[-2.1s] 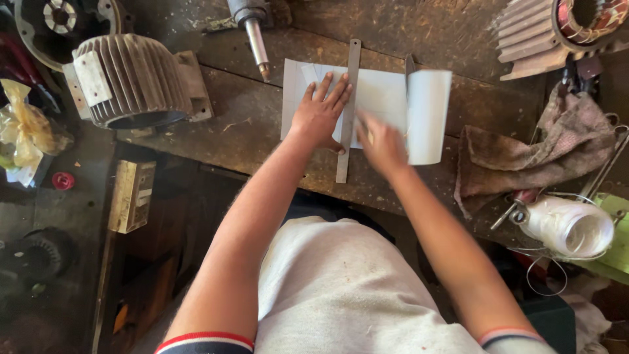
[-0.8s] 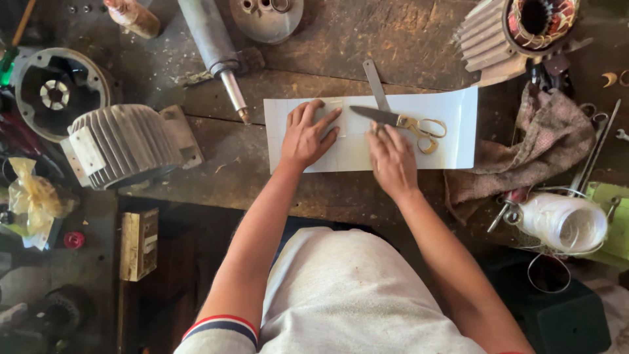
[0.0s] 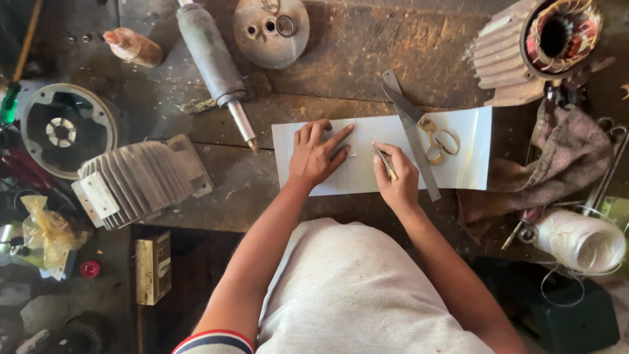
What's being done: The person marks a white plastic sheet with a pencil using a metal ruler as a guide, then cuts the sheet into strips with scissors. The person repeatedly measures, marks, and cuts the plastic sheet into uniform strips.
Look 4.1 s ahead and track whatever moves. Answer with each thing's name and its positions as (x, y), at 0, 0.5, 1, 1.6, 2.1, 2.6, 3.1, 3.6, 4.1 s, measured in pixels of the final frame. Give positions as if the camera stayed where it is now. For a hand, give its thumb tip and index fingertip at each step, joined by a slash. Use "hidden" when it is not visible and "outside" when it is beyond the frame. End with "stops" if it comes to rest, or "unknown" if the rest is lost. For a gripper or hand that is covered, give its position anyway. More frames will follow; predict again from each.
metal ruler: (412, 136) (412, 136) (412, 136) (412, 136) (412, 136) (406, 143) (362, 170) (353, 167) (352, 166)
thin yellowish pencil: (385, 162) (368, 135) (382, 171) (394, 220) (371, 204) (408, 193) (364, 222) (369, 220) (375, 219)
small white plastic template piece: (346, 140) (345, 137) (350, 157) (356, 212) (356, 214) (329, 181) (348, 156) stops
left hand: (346, 148)/(350, 125) (345, 148)/(350, 124) (346, 165)/(351, 142) (349, 209)/(354, 189) (349, 210)/(354, 189) (332, 178)/(327, 161) (336, 167)/(353, 145) (353, 188)/(347, 139) (353, 193)/(346, 139)
right hand: (376, 156)/(379, 145) (361, 134)/(361, 123) (374, 166)/(373, 154) (384, 216)/(383, 205) (364, 202)/(364, 192) (402, 188)/(403, 182) (360, 227)/(360, 217) (361, 224)/(364, 217) (363, 226)/(371, 216)

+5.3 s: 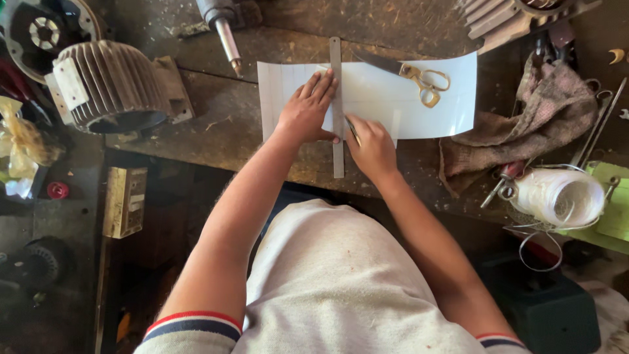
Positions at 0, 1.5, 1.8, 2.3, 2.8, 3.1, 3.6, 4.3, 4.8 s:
white plastic sheet: (368, 100) (364, 102) (351, 101) (350, 100) stops
metal ruler: (336, 107) (379, 92) stops
thin yellowish pencil: (353, 131) (370, 125) (345, 134) (360, 109) (364, 119) (366, 118) (344, 78) (342, 79) (362, 137)
small white plastic template piece: hidden (300, 102) (327, 94) (322, 70) (321, 59) (320, 59) (321, 61) (318, 67) (324, 129)
left hand: (335, 145)/(333, 79) (300, 118)/(299, 99) (322, 107)/(329, 88) (326, 90)/(329, 66) (324, 84)/(325, 58) (322, 83)/(322, 57) (322, 85)/(321, 58) (321, 89)/(322, 61) (323, 151)/(325, 126)
right hand: (348, 129)/(348, 112) (371, 141)/(368, 129) (345, 141)/(342, 130) (357, 123)/(354, 112) (357, 119)/(359, 97) (355, 105)/(356, 92) (336, 73)/(339, 67) (333, 71)/(336, 64) (351, 131)/(353, 123)

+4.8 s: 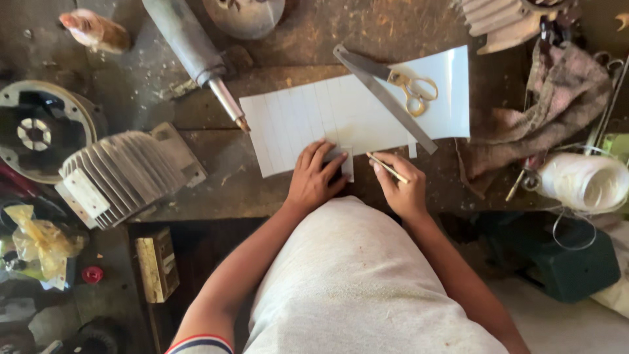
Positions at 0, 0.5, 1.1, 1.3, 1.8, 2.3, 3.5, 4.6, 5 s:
metal ruler: (385, 99) (385, 99) (385, 99) (385, 99) (386, 96) (349, 110) (343, 113) stops
thin yellowish pencil: (388, 168) (386, 179) (376, 172) (370, 172) (407, 152) (365, 176) (366, 176) (376, 178) (378, 164)
small white plastic template piece: (347, 164) (352, 162) (352, 164) (352, 162) (320, 129) (340, 100) (327, 89) stops
left hand: (345, 179)/(344, 156) (352, 176)/(349, 153) (353, 178)/(350, 156) (351, 178)/(349, 156) (316, 141)/(317, 118) (343, 129)/(343, 99) (345, 150)/(345, 100) (347, 161)/(343, 98) (347, 160)/(343, 97)
right hand: (376, 164)/(376, 155) (376, 174)/(376, 165) (365, 167)/(366, 156) (363, 169)/(363, 158) (403, 153)/(401, 143) (358, 185)/(362, 175) (357, 189)/(362, 175) (363, 187)/(370, 177) (371, 164)/(370, 148)

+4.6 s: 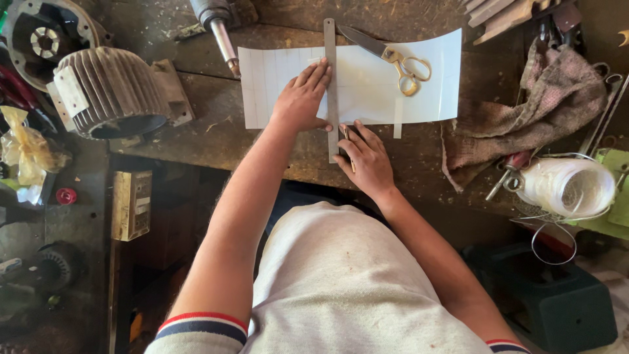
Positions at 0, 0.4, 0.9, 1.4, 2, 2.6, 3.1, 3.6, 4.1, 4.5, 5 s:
metal ruler: (331, 90) (332, 91) (334, 89) (337, 87) (357, 89) (371, 85) stops
thin yellowish pencil: (349, 148) (352, 134) (341, 122) (352, 149) (352, 127) (363, 134) stops
small white plastic template piece: (316, 62) (316, 62) (316, 62) (316, 62) (346, 125) (364, 126) stops
left hand: (326, 133)/(328, 67) (327, 132)/(328, 67) (329, 127)/(329, 66) (330, 129)/(331, 63) (339, 137)/(355, 96) (250, 143)/(251, 121) (256, 136)/(253, 117) (257, 135)/(260, 115) (267, 132)/(271, 112) (279, 133)/(285, 112) (287, 131)/(306, 109)
right hand: (336, 156)/(344, 146) (345, 132)/(346, 115) (343, 129)/(340, 109) (349, 152)/(347, 131) (355, 148)/(351, 131) (358, 140)/(356, 132) stops

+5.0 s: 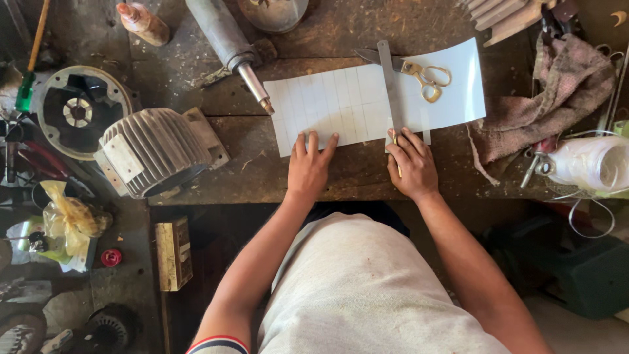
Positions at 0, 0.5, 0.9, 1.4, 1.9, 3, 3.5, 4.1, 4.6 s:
metal ruler: (392, 100) (392, 100) (392, 101) (389, 103) (392, 108) (408, 125) stops
gold-handled scissors: (410, 68) (410, 68) (410, 68) (410, 68) (410, 68) (410, 68) (410, 68) (413, 70) (425, 113)
thin yellowish pencil: (396, 153) (397, 153) (397, 154) (409, 154) (420, 155) (464, 146) (532, 113) (513, 140) (513, 140)
small white plastic template piece: (389, 138) (389, 138) (389, 138) (388, 140) (382, 140) (94, 141) (125, 151) (218, 231) (338, 204)
grey finned motor housing: (159, 152) (159, 152) (159, 152) (159, 152) (159, 152) (159, 152) (191, 155) (224, 191) (224, 191)
left hand: (318, 156)/(335, 133) (332, 150)/(348, 127) (341, 150)/(356, 128) (388, 152)/(393, 129) (383, 163)/(386, 152) (101, 148)/(106, 144) (128, 152)/(124, 150) (194, 221)/(200, 218) (339, 197)/(339, 183)
right hand: (392, 155)/(390, 147) (392, 154)/(390, 146) (391, 155)/(389, 147) (398, 156)/(402, 148) (408, 155)/(407, 143) (456, 151)/(465, 144) (517, 116)/(522, 107) (423, 99)/(429, 83) (421, 134)/(422, 133)

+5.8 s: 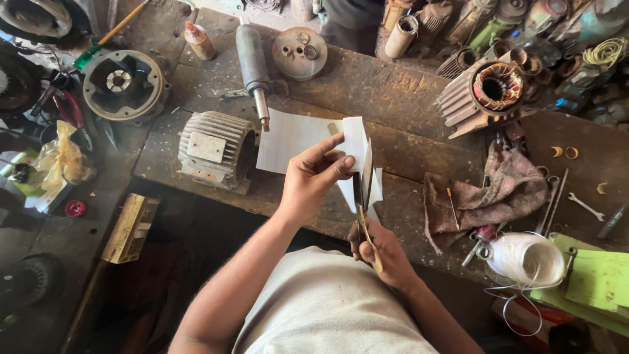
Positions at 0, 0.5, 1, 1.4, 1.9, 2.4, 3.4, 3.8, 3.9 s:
white plastic sheet: (310, 143) (304, 148) (266, 177) (266, 177) (266, 177) (250, 190) (218, 239) stops
gold-handled scissors: (362, 211) (360, 213) (363, 208) (375, 202) (396, 195) (386, 198) stops
small white plastic template piece: (354, 143) (358, 140) (362, 139) (381, 164) (333, 202) (317, 208) (247, 168) stops
left hand: (348, 162)/(345, 136) (352, 161)/(349, 132) (358, 162)/(353, 131) (372, 182)/(372, 155) (316, 208)/(319, 202) (304, 221)/(300, 196) (199, 287)/(197, 260) stops
right hand: (364, 248)/(353, 241) (348, 245)/(352, 240) (348, 242)/(354, 247) (359, 228)/(361, 230) (388, 214)/(400, 207) (313, 214)/(317, 201) (242, 169)/(243, 162) (235, 166)/(238, 160) (234, 167)/(236, 159)

